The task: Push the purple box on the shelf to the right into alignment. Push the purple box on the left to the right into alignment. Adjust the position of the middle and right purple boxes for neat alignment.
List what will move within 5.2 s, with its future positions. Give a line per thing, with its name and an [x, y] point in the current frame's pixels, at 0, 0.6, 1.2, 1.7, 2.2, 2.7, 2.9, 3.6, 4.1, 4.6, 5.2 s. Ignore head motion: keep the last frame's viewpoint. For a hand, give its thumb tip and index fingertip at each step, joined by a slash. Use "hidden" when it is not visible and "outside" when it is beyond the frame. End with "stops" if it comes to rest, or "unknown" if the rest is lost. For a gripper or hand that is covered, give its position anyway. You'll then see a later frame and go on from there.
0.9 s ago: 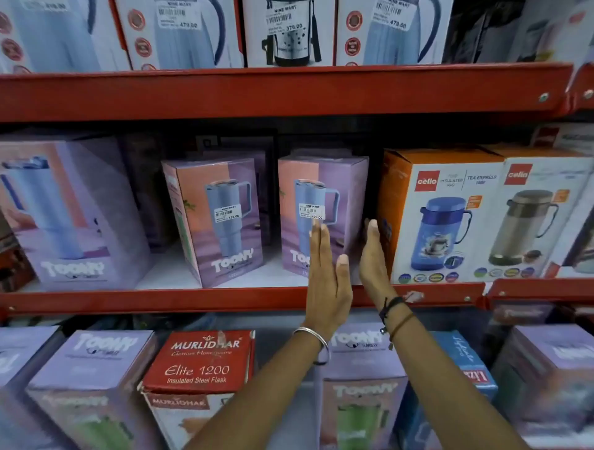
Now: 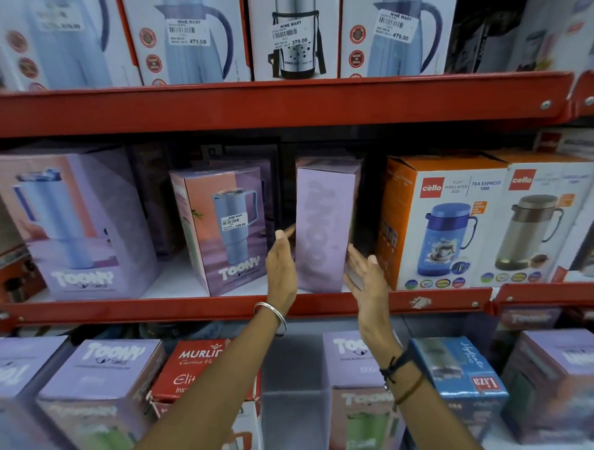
left hand: [283, 227]/[299, 222] [333, 260]/[319, 237] [289, 233]/[293, 220] [287, 234]/[291, 220] [169, 239]/[176, 216] [153, 219]/[186, 213] [150, 221]/[184, 214] [174, 245]/[203, 230] [168, 212]/[197, 208] [151, 226]/[191, 217] [164, 234]/[188, 219]
right hand: [368, 255]/[347, 245] [375, 205]/[350, 210] [397, 226]/[368, 223] [387, 233]/[368, 227] [265, 249]/[266, 221] [193, 251]/[220, 228] [200, 244]/[222, 221] [245, 216]/[249, 217] [204, 267]/[229, 241] [243, 227]/[262, 221] [275, 238]/[273, 236]

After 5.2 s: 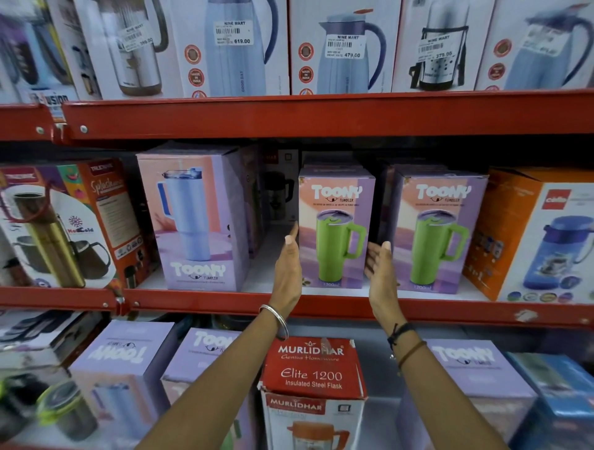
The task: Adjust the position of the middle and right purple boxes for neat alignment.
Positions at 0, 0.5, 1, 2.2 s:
left hand: [292, 233]/[297, 219] [289, 247]/[299, 230] [299, 260]/[293, 238] [398, 236]/[399, 226]
right hand: [385, 242]/[369, 240] [390, 259]/[370, 253] [399, 264]/[376, 256] [513, 249]/[470, 244]

